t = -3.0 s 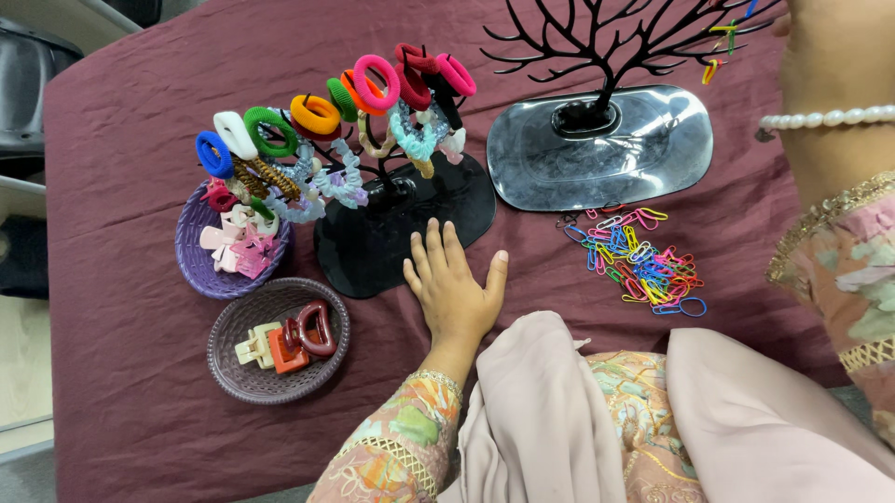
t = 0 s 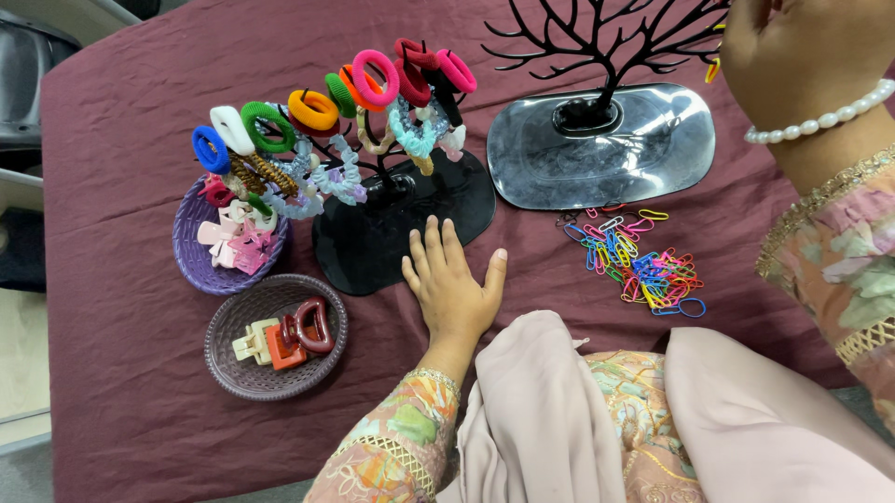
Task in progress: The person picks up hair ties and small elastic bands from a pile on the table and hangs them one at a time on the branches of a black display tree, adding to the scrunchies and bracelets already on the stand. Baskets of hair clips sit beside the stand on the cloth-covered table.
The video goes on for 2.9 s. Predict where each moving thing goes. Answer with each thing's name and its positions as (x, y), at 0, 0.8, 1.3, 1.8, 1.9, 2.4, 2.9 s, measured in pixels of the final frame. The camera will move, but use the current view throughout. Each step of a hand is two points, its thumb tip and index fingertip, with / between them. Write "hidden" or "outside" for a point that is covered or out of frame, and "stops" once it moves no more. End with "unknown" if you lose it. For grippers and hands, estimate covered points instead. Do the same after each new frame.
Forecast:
pink paper clip: hidden hidden hidden hidden (613, 245) (618, 231) (635, 202)
right hand: (781, 5)/(776, 40) (661, 129)/(670, 118) (634, 266)/(631, 241) (615, 255)/(618, 247) (619, 246)/(625, 244) (632, 233)/(625, 220) (647, 199)/(641, 186)

